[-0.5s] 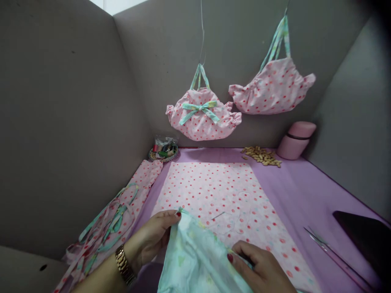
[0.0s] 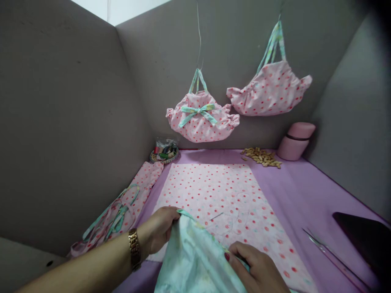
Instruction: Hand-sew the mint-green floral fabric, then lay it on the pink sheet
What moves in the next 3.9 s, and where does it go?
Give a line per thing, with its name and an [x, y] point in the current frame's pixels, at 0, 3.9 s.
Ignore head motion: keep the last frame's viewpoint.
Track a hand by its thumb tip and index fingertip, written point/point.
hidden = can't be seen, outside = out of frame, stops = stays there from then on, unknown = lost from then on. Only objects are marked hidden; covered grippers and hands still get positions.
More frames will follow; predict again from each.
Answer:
mint-green floral fabric: [194, 260] [201, 265]
left hand: [185, 219]/[184, 217] [173, 240]/[168, 251]
right hand: [227, 251]/[231, 266] [237, 251]/[235, 233]

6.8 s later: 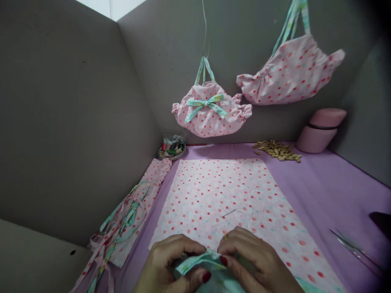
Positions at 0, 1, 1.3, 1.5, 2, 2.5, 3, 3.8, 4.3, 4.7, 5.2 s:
mint-green floral fabric: [214, 275] [210, 273] [214, 275] [216, 277] [216, 271] [220, 272] [216, 269] [218, 267] [230, 262] [225, 256] [222, 260]
left hand: [206, 269]/[208, 264] [200, 241]/[203, 255] [223, 267]/[204, 261] [215, 261]/[209, 271] [207, 259]/[207, 266] [208, 260]/[210, 268] [208, 250]/[210, 257] [216, 243]/[219, 242] [221, 246]/[220, 251] [221, 244]/[223, 249] [222, 250]/[227, 259]
right hand: [225, 255]/[222, 270] [221, 254]/[218, 266] [221, 256]/[215, 269] [223, 253]/[222, 262] [224, 274]/[220, 256] [227, 255]/[224, 267] [224, 256]/[224, 268] [224, 252]/[223, 264] [231, 229]/[227, 234] [235, 250]/[234, 255] [229, 260]/[227, 263]

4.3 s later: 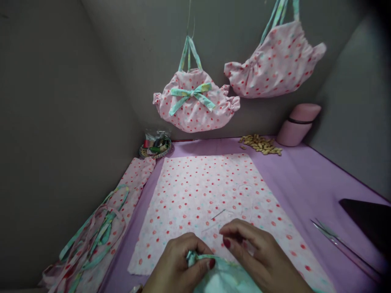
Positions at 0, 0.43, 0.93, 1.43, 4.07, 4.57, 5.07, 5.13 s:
mint-green floral fabric: [225, 277] [218, 268] [215, 273] [239, 288] [216, 266] [213, 271] [216, 274] [219, 275]
sewing needle with thread: [218, 215] [218, 215] [218, 215] [217, 215] hidden [215, 255] [215, 252] [217, 259]
left hand: [213, 259]/[212, 264] [213, 254]/[215, 259] [214, 263]/[220, 271] [212, 264]/[221, 272] [207, 254]/[210, 266] [209, 248]/[213, 256] [212, 254]/[222, 262] [211, 254]/[222, 261]
right hand: [224, 238]/[219, 244] [228, 258]/[227, 265] [222, 272]/[220, 276] [226, 219]/[217, 210] unknown

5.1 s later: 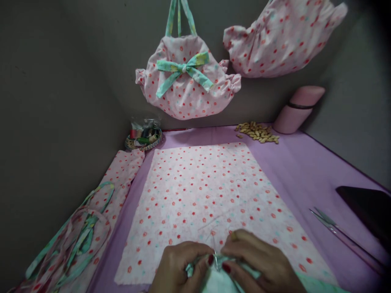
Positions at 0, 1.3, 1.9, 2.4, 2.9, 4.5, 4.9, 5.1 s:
mint-green floral fabric: [220, 281] outside outside [259, 292] outside [233, 288] stops
sewing needle with thread: [216, 260] [292, 149] [234, 246] [240, 203] [222, 271] [224, 276] stops
left hand: [211, 258]/[222, 263] [215, 276]/[220, 278] [215, 273]/[218, 274] [216, 272]/[220, 272] [216, 269]/[219, 273] unknown
right hand: [226, 255]/[221, 263] [316, 150]/[295, 155] [227, 263]/[217, 256] [243, 203]/[241, 209] [222, 286]/[221, 281] [230, 264]/outside [230, 268]/[233, 292] [232, 268]/[233, 292]

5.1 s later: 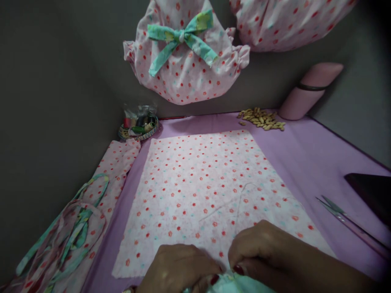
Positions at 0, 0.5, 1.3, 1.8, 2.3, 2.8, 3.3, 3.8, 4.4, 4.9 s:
sewing needle with thread: [229, 273] [225, 272] [224, 264] [227, 267] [227, 271] [226, 275] [223, 272] stops
left hand: [222, 279]/[224, 279] [216, 269]/[224, 282] [212, 266]/[218, 274] [218, 282]/[215, 283] [216, 275]/[217, 281] [215, 271]/[222, 283] [216, 266]/[219, 277] [215, 271]/[222, 278] [216, 278]/[224, 285] [218, 273]/[221, 284]
right hand: [236, 261]/[237, 287] [236, 259]/[230, 281] [234, 259]/[240, 277] [235, 261]/[242, 289] [236, 265]/outside [233, 266]/[225, 285] [226, 263]/[223, 276] [227, 268]/[225, 283] [230, 273]/[226, 288] [225, 273]/[223, 289]

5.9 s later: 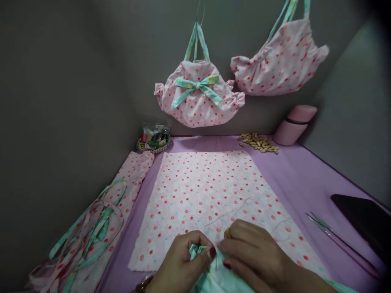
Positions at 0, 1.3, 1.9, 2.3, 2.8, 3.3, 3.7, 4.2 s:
mint-green floral fabric: [219, 277] [254, 280] [245, 275] [252, 279] [245, 274] [228, 270] [213, 269] [212, 265]
sewing needle with thread: [216, 259] [327, 171] [227, 236] [272, 183] [234, 225] [230, 248] [215, 254] [222, 252]
left hand: [215, 247]/[212, 258] [217, 254]/[220, 261] [217, 254]/[219, 259] [217, 254]/[219, 259] [217, 253]/[220, 259] [214, 250]/[213, 259] [210, 245]/[211, 254] [207, 243]/[209, 256]
right hand: [225, 250]/[218, 253] [320, 170]/[306, 180] [234, 239]/[230, 246] [270, 183]/[273, 179] [231, 223]/[239, 237] [235, 250]/[237, 261] [218, 255]/[222, 269] [222, 251]/[225, 269]

